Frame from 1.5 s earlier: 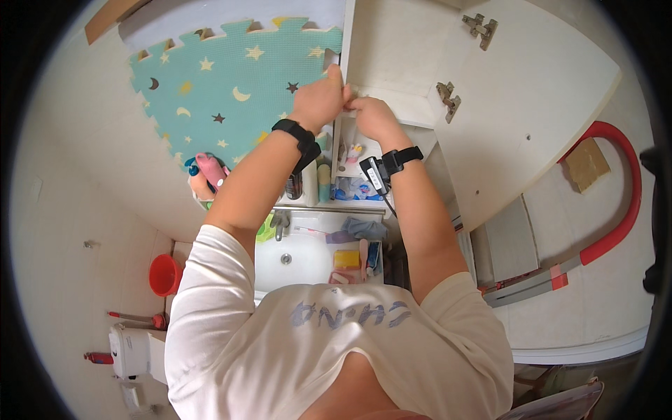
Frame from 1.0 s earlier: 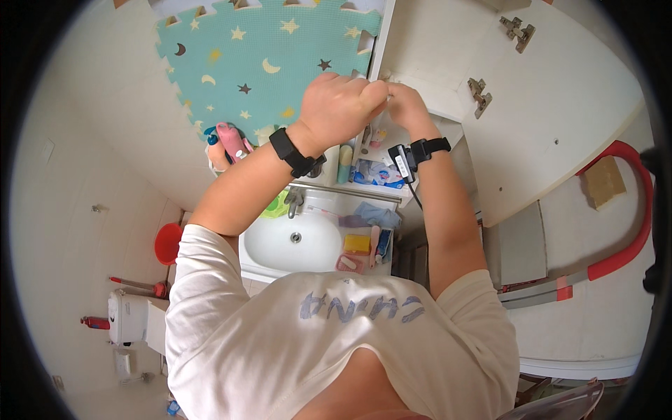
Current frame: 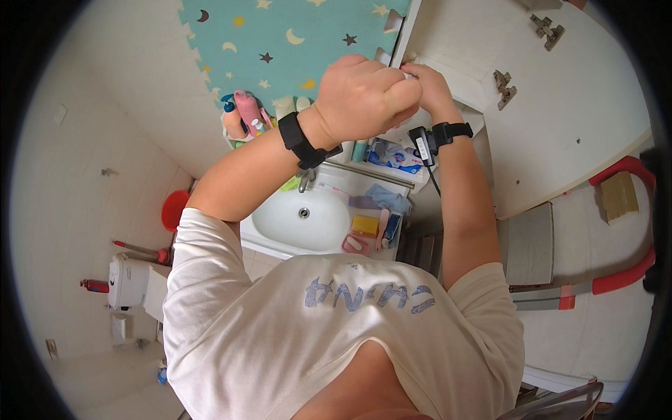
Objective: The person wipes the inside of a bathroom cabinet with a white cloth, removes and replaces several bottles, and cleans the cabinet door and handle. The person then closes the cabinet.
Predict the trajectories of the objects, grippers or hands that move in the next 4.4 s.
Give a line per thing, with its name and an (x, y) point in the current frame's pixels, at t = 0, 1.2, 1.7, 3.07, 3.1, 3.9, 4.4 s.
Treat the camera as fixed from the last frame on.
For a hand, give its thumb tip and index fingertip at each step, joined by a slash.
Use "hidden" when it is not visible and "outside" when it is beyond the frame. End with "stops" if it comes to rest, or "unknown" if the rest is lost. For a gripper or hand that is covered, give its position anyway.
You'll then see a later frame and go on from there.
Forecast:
crumpled white cloth: hidden (430, 87) (412, 68) outside (443, 3) outside hidden
left hand: (407, 96)/(398, 95) (351, 152)/(345, 148) (336, 154)/(327, 152) (336, 161)/(329, 161) (334, 162)/(327, 162) (336, 159)/(329, 158) (332, 158)/(323, 157)
right hand: (413, 79)/(402, 67) (439, 85)/(436, 85) (411, 74)/(415, 68) outside outside outside unknown

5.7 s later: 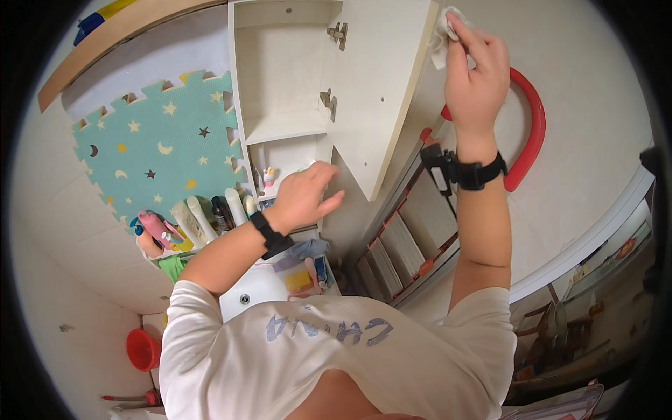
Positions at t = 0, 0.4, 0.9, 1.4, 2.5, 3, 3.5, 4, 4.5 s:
crumpled white cloth: (445, 37) (413, 100) (396, 183) (435, 2) outside outside outside outside outside
beige cabinet door with metal handle: (376, 89) (376, 89) (375, 87) (372, 67) (301, 71) (302, 72) (300, 71) stops
left hand: (340, 196)/(333, 177) (364, 203)/(356, 179) (369, 205)/(364, 182) (380, 169)/(383, 127) (273, 161)/(251, 116) (277, 160)/(255, 116) (278, 157)/(256, 114) stops
right hand: (454, 42)/(445, 19) (411, 114)/(402, 96) (400, 203)/(388, 195) (448, 15)/outside (350, 1)/outside outside outside outside outside

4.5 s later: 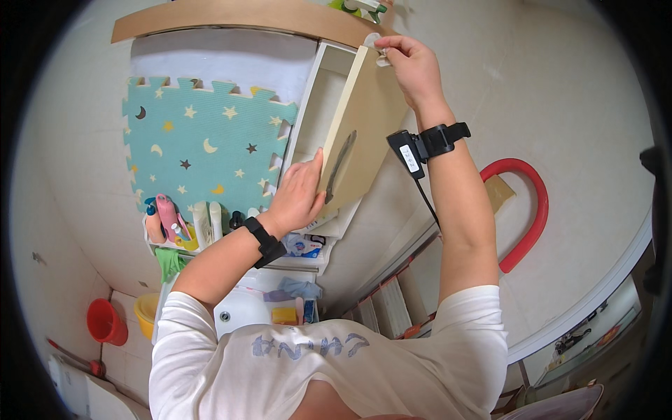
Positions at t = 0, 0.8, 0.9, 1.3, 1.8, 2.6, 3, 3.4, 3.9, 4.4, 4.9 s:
crumpled white cloth: (378, 49) (422, 79) (418, 80) (411, 75) (408, 70) (386, 55) (374, 51) (365, 45) (387, 56) (422, 65) (414, 81)
left hand: (321, 193)/(318, 150) (313, 189)/(311, 145) (312, 190)/(310, 146) (312, 192)/(310, 147) (315, 192)/(313, 149) (318, 192)/(317, 149) (319, 191)/(316, 147) (320, 189)/(318, 146) (312, 184)/(308, 140) (308, 180)/(307, 141) (306, 183)/(305, 145)
right hand: (386, 49)/(375, 45) (431, 78)/(425, 72) (422, 79)/(417, 72) (416, 69)/(411, 65) (414, 65)/(407, 60) (392, 48)/(383, 45) (375, 42)/(370, 37) (372, 37)/(363, 31) (410, 50)/(407, 39) (435, 57)/(435, 54) (419, 77)/(415, 70)

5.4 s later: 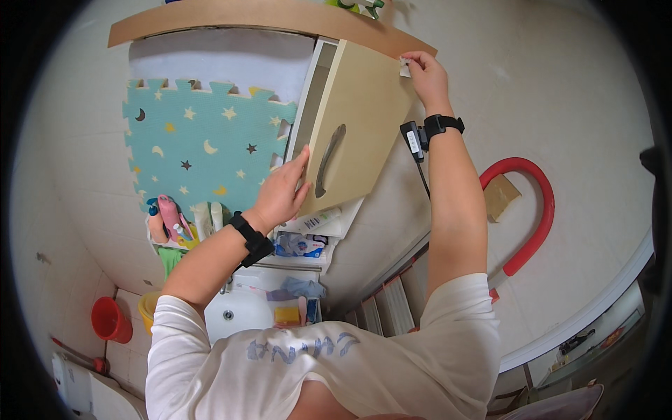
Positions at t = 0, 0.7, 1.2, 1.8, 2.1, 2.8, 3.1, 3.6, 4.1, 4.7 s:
crumpled white cloth: (404, 67) (372, 51) (353, 42) (422, 65) (427, 94) (367, 158) (346, 78) (318, 124) (329, 180) (372, 201)
beige cabinet door with metal handle: (359, 123) (357, 124) (359, 125) (362, 126) (366, 124) (366, 128) (363, 128) (359, 123) (354, 135) (359, 138)
right hand: (410, 60)/(403, 57) (376, 41)/(367, 39) (356, 32)/(347, 29) (439, 54)/(438, 44) (438, 81)/(440, 78) (371, 153)/(374, 150) (348, 78)/(349, 69) (326, 137)/(315, 128) (332, 182)/(327, 176) (376, 205)/(374, 201)

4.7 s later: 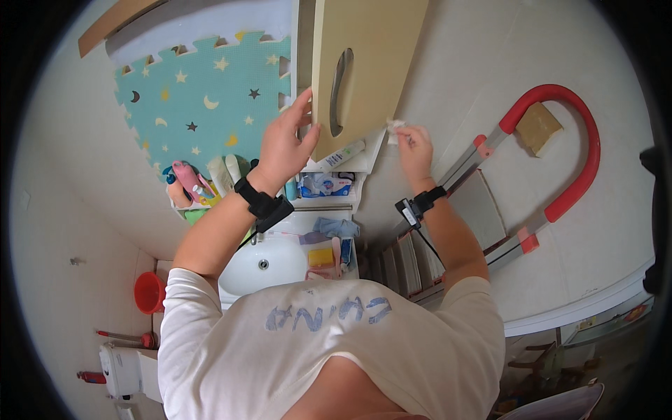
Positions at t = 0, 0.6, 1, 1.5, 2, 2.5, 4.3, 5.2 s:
crumpled white cloth: (396, 131) (344, 62) (333, 98) (325, 108) (354, 113) (365, 102) outside outside
beige cabinet door with metal handle: (364, 61) (365, 54) (365, 57) (361, 58) (363, 56) (365, 52) stops
right hand: (401, 135)/(397, 130) (342, 70)/(342, 65) (335, 102)/(335, 92) (328, 108)/(327, 104) (362, 107)/(359, 103) (365, 107)/(368, 99) outside outside

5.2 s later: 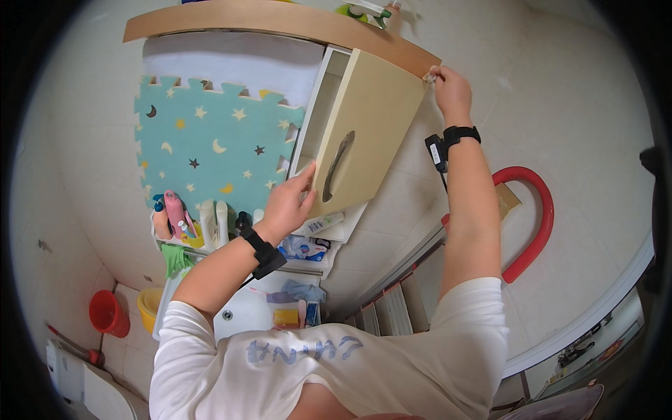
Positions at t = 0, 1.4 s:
crumpled white cloth: (430, 76) (354, 44)
right hand: (437, 73)/(431, 68) (366, 42)/(355, 41)

